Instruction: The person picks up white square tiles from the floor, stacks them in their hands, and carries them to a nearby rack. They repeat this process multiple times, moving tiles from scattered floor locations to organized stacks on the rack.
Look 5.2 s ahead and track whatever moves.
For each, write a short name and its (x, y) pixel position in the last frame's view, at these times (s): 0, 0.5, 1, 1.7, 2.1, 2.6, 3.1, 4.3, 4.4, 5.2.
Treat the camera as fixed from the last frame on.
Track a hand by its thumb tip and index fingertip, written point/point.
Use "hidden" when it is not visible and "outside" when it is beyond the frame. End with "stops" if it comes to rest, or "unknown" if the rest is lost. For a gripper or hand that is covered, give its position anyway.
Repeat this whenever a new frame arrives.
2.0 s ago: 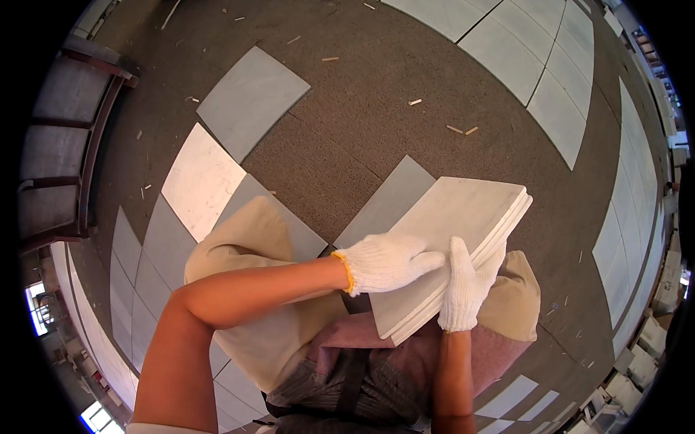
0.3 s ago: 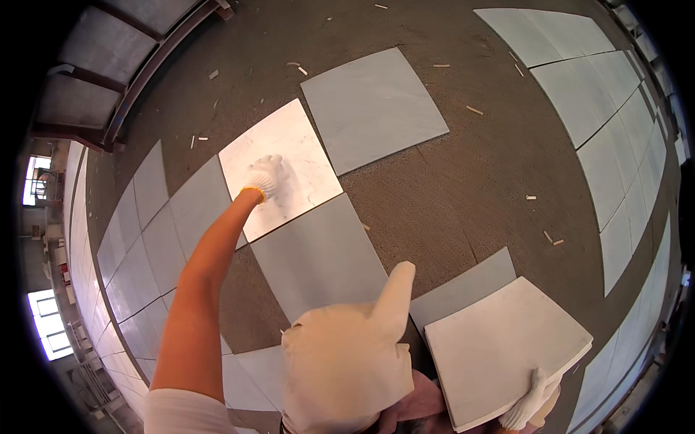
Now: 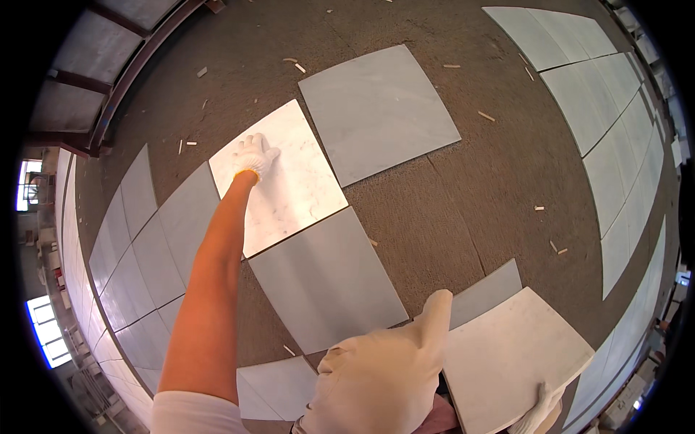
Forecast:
stack of white square tiles: (515, 360) (518, 357) (522, 360) (516, 360) (527, 366) (529, 366) (534, 372) (532, 355) (530, 353) (511, 358)
white square marble tile: (280, 179) (282, 178) (277, 173) (260, 215) (287, 267) (460, 306) (554, 361) hidden hidden hidden
left hand: (275, 153)/(260, 139) (277, 145)/(253, 129) (259, 112)/(236, 119) (210, 227)/(213, 211) (242, 286)/(236, 264) (394, 328)/(369, 298) (522, 367)/(509, 350) (484, 400)/(499, 382) (486, 400)/(500, 384) (462, 407)/(443, 385)
right hand: (546, 377)/(565, 364) (546, 375)/(564, 363) (548, 381)/(560, 368) (544, 379)/(560, 364) (542, 370)/(564, 353) (539, 363)/(563, 351) (541, 366)/(563, 354) (580, 329)/(573, 306) (580, 311)/(568, 294) (579, 299)/(565, 304)

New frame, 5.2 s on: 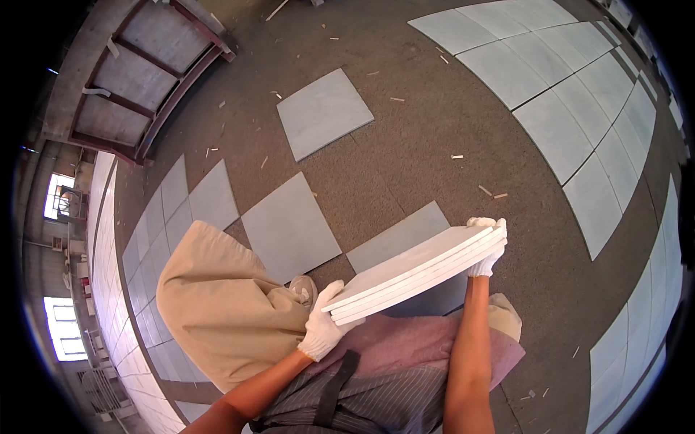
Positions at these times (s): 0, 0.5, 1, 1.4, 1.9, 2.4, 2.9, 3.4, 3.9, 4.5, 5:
stack of white square tiles: (413, 272) (414, 272) (416, 269) (412, 271) (414, 273) (413, 271) (422, 273) (431, 278) (391, 280) (349, 299) outside
left hand: (362, 319)/(339, 286) (367, 306)/(343, 282) (365, 301)/(343, 276) (359, 296)/(341, 274) (357, 298)/(349, 285) (347, 287)/(350, 286) (365, 297)/(353, 285) (361, 285)/(355, 279) (345, 306)/(329, 282) (253, 320)/(240, 283) (135, 290)/(169, 251)
right hand: (504, 222)/(482, 226) (476, 211)/(463, 207) (476, 211)/(460, 213) (468, 211)/(453, 218) (477, 213)/(456, 221) (481, 218)/(465, 230) (489, 218)/(475, 228) (503, 240)/(486, 252) (483, 263)/(471, 267) (488, 308)/(455, 305) outside

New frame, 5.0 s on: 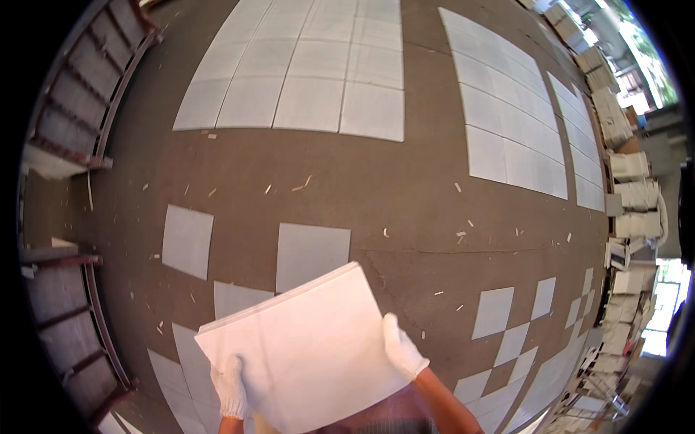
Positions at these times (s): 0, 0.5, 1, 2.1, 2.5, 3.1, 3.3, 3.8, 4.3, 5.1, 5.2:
stack of white square tiles: (304, 349) (413, 417) (553, 370) (634, 264) (639, 247) (644, 244) (647, 236) (648, 232) (648, 234) (648, 219) (648, 217)
left hand: (234, 360)/(227, 349) outside/(289, 420) (590, 343)/(551, 310) (648, 230)/(638, 222) (649, 221)/(642, 214) (651, 225)/(645, 220) (652, 218)/(647, 214) (654, 218)/(650, 216) (653, 222)/(650, 220) (652, 209)/(649, 207) (652, 206)/(648, 204)
right hand: (385, 319)/(381, 320) (489, 408)/(470, 398) (579, 362)/(552, 355) (631, 297)/(617, 301) (636, 274)/(625, 276) (644, 265)/(636, 267) (647, 256)/(639, 259) (648, 247)/(641, 250) (647, 247)/(642, 250) (648, 232)/(644, 233) (648, 229)/(644, 230)

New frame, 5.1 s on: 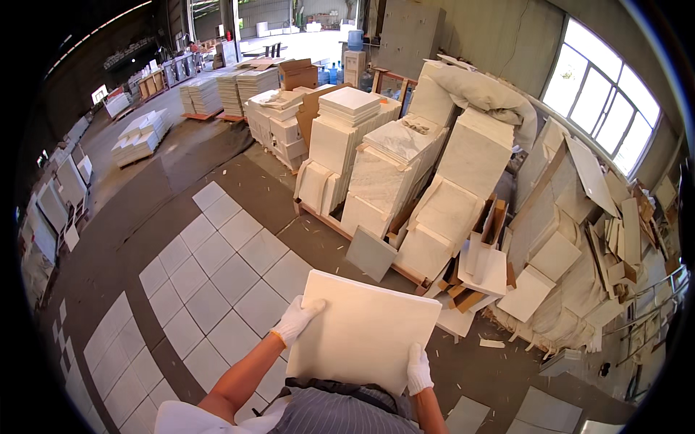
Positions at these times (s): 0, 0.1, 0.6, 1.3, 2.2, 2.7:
stack of white square tiles: (361, 331) (363, 314) (361, 233) (323, 179) (284, 138) (272, 127)
left hand: (325, 303)/(319, 302) (326, 285)/(317, 287) (321, 220)/(316, 224) (294, 171)/(289, 184) (258, 131)/(256, 138) (250, 120)/(250, 127)
right hand: (417, 343)/(413, 344) (417, 325)/(412, 327) (403, 222)/(401, 235) (357, 167)/(357, 178) (310, 129)/(312, 140) (296, 120)/(300, 133)

